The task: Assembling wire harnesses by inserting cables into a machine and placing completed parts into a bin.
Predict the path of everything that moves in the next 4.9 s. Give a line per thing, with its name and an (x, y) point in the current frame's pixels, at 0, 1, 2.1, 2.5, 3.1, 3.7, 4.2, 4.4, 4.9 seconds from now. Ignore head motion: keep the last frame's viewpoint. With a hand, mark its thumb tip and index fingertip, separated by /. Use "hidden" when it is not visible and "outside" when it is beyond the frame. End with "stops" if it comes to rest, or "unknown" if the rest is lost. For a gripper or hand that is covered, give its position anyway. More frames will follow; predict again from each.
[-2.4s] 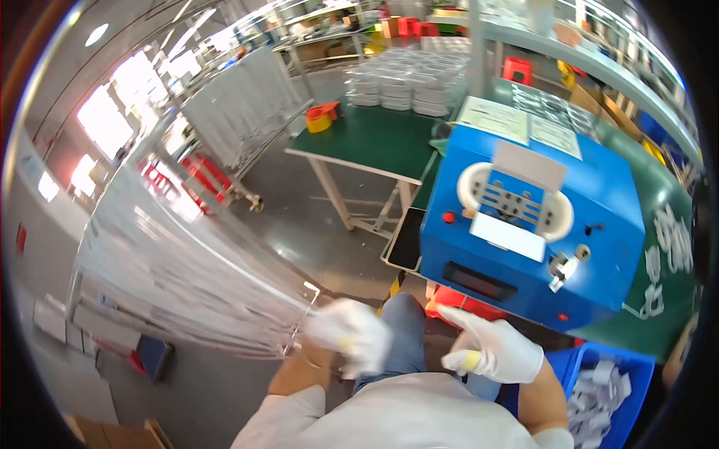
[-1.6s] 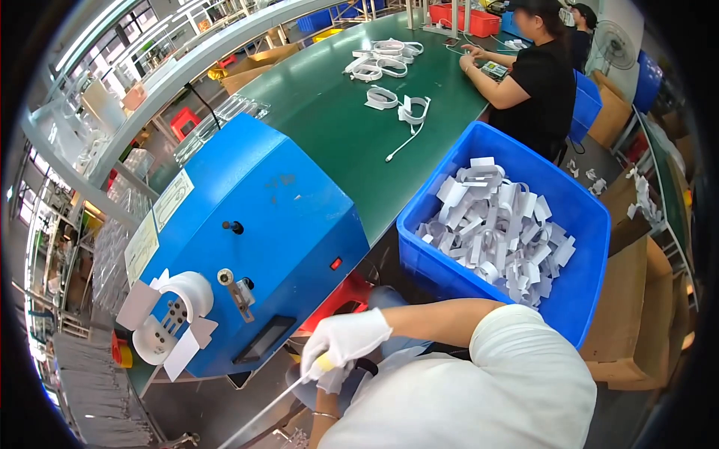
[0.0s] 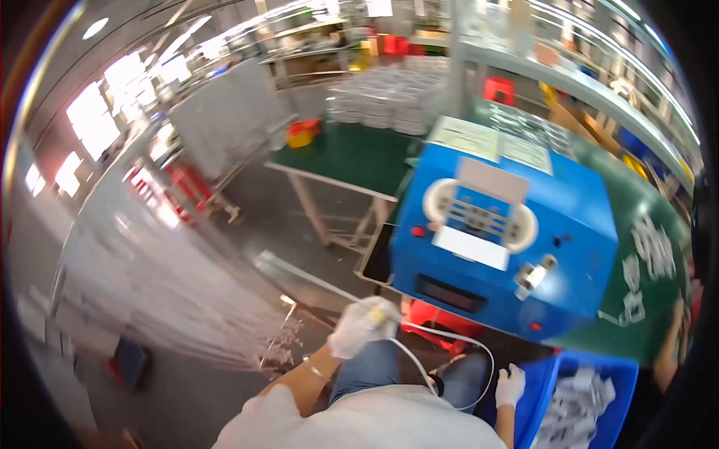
white cable: (433, 331) (491, 282) (556, 372) (579, 372) (612, 282) (558, 263) (539, 242) (494, 249) (514, 233)
left hand: (385, 308)/(392, 319) (408, 208)/(408, 205) (345, 304)/(360, 293) (380, 360)/(391, 353) (425, 385)/(440, 379) (434, 381)/(445, 373) (454, 384)/(465, 378) (467, 378)/(482, 368) (460, 184)/(478, 183)
right hand: (504, 366)/(504, 367) (567, 358)/(567, 362) (615, 241)/(621, 250) (621, 247)/(625, 256) (635, 303)/(631, 308) (582, 302)/(577, 320) (578, 305)/(570, 327) (568, 285)/(560, 303) (579, 191)/(582, 188)

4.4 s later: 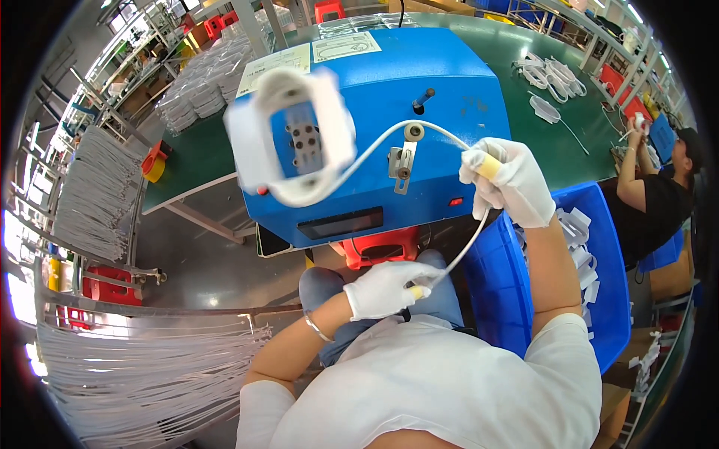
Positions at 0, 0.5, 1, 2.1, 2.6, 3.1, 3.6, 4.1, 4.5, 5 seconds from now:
white cable: (365, 155) (375, 128) (378, 116) (320, 94) (314, 90) (319, 102) (280, 108) (269, 113) (198, 58) (542, 124)
white cardboard cable holder: (292, 135) (292, 135) (292, 135) (312, 137) (323, 132) (325, 131) (309, 138) (302, 145) (236, 120) (544, 116)
left hand: (424, 294)/(434, 274) (253, 117)/(275, 101) (260, 87)/(285, 74) (262, 110)/(257, 77) (272, 116)/(271, 89) (274, 116)/(269, 101) (240, 161)/(230, 132) (286, 196)/(305, 141) (281, 246)/(238, 131) (303, 282)/(297, 262)
right hand: (469, 150)/(472, 173) (429, 47)/(432, 42) (329, 35)/(316, 16) (301, 87)/(304, 94) (324, 91)/(305, 90) (278, 104)/(306, 102) (293, 110)/(292, 102) (323, 106)/(313, 105) (344, 76)/(328, 60) (575, 197)/(575, 190)

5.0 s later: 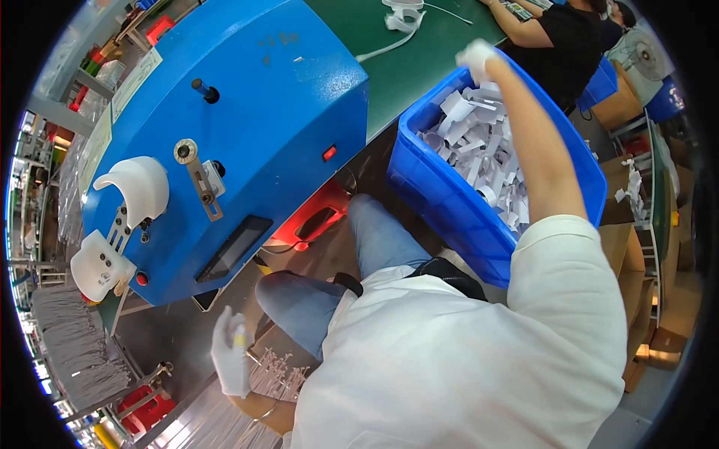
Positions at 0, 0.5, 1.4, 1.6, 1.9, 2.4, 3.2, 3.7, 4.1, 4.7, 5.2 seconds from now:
white cable: hidden hidden hidden hidden hidden hidden hidden hidden (181, 382) (223, 348) (275, 331)
white cardboard cable holder: hidden (454, 91) (102, 261) (99, 247) (105, 243) (112, 237) (106, 244) stops
left hand: (244, 321)/(230, 303) (256, 325)/(258, 283) (82, 263)/(78, 254) (80, 254)/(80, 244) (105, 295)/(114, 272) (159, 251)/(172, 224) outside outside (282, 313)/(275, 306) (176, 444)/(183, 438) (197, 385)/(218, 374)
right hand: (475, 71)/(472, 63) (475, 86)/(472, 76) (131, 157)/(110, 130) (121, 180)/(117, 143) (115, 179)/(113, 142) (104, 172)/(97, 174) (265, 146)/(253, 139) (281, 210)/(271, 207) (228, 382)/(186, 349) (378, 136)/(343, 177) (359, 148)/(338, 114)

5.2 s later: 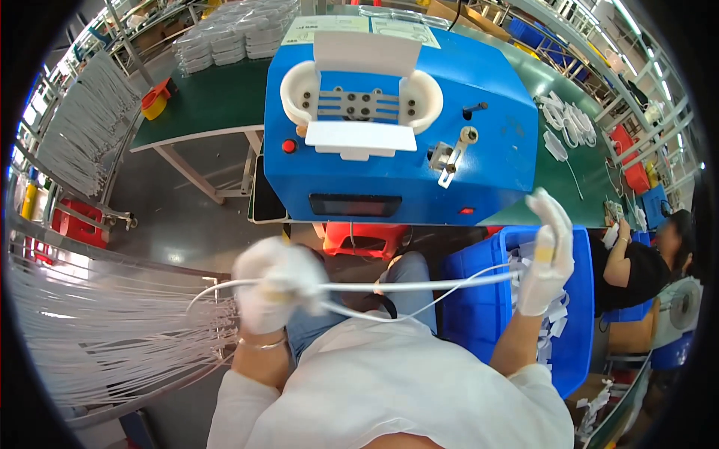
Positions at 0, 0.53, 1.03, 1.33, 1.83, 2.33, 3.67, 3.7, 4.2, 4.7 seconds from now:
white cable: (404, 286) (412, 184) (442, 173) (451, 171) (505, 141) (510, 224) (524, 144) (519, 143) (477, 141) (428, 130)
left hand: (283, 269)/(298, 278) (244, 154)/(264, 158) (278, 116)/(283, 120) (290, 114)/(291, 112) (295, 121)/(287, 116) (223, 188)/(216, 162) (389, 311)/(398, 295) (393, 311)/(403, 295) (389, 299)/(394, 283) (402, 303)/(412, 288)
right hand: (529, 229)/(526, 203) (535, 231)/(523, 243) (565, 229)/(555, 231) (562, 229)/(554, 229) (603, 167)/(593, 169) (548, 121)/(551, 126) (581, 182)/(577, 186) (578, 182)/(574, 186) (530, 177)/(527, 190) (527, 174)/(521, 190)

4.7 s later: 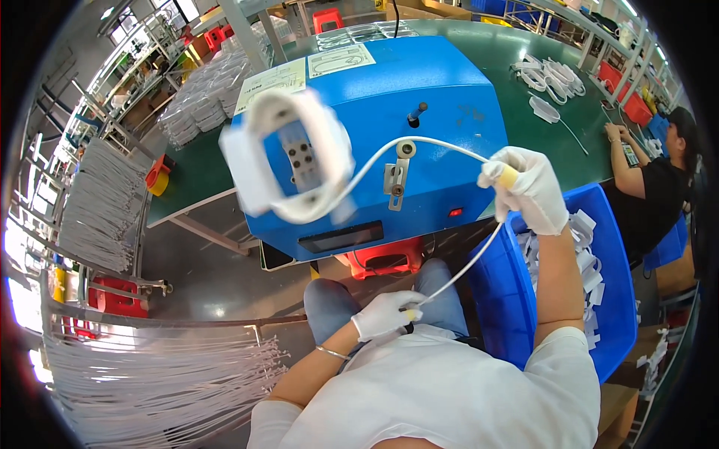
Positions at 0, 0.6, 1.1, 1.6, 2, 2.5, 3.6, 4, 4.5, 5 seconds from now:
white cable: (388, 148) (362, 146) (369, 159) (395, 145) (370, 255) (271, 82) (225, 170) (233, 177) (329, 187) (380, 143)
left hand: (417, 314)/(425, 298) (269, 199)/(286, 177) (274, 260)/(293, 235) (327, 234)/(358, 221) (271, 222)/(302, 214) (170, 57)/(206, 40) (204, 228)/(222, 221) (221, 234)/(231, 231) (343, 202)/(375, 195) (224, 198)/(243, 179)
right hand: (487, 160)/(489, 178) (423, 81)/(429, 76) (481, 118)/(485, 123) (532, 120)/(527, 118) (458, 298)/(464, 296) (330, 87)/(330, 83) (412, 149)/(403, 149) (445, 203)/(443, 201) (416, 251)/(408, 253) (454, 83)/(453, 83)

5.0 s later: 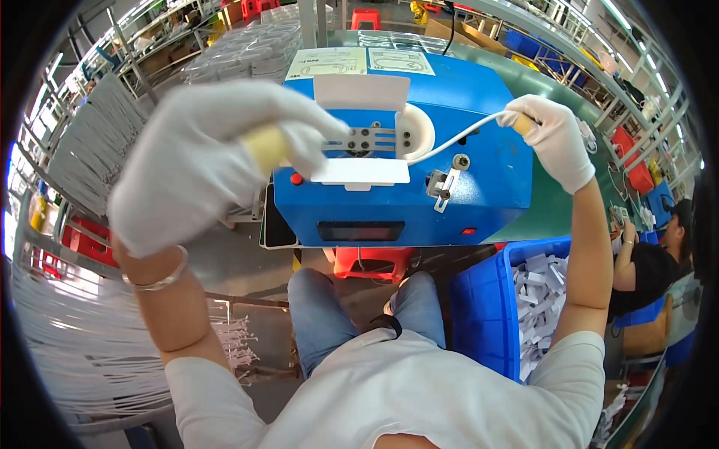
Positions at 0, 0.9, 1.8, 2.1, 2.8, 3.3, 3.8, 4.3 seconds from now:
white cable: (427, 148) (312, 128) (422, 123) (395, 105) (393, 108) (355, 105) (211, 77) (542, 184)
white cardboard cable holder: (362, 132) (361, 134) (381, 125) (380, 128) (381, 131) (364, 126) (317, 126) (549, 180)
left hand: (321, 149)/(334, 137) (291, 105)/(302, 91) (337, 100)/(334, 91) (336, 104)/(345, 71) (338, 108)/(336, 93) (284, 139)/(282, 106) (363, 237)/(347, 125) (349, 270)/(328, 224)
right hand: (510, 115)/(507, 115) (412, 120)/(388, 98) (384, 69)/(380, 75) (377, 98)/(369, 90) (354, 98)/(365, 103) (408, 85)/(375, 88) (421, 91)/(400, 88) (574, 230)/(570, 219)

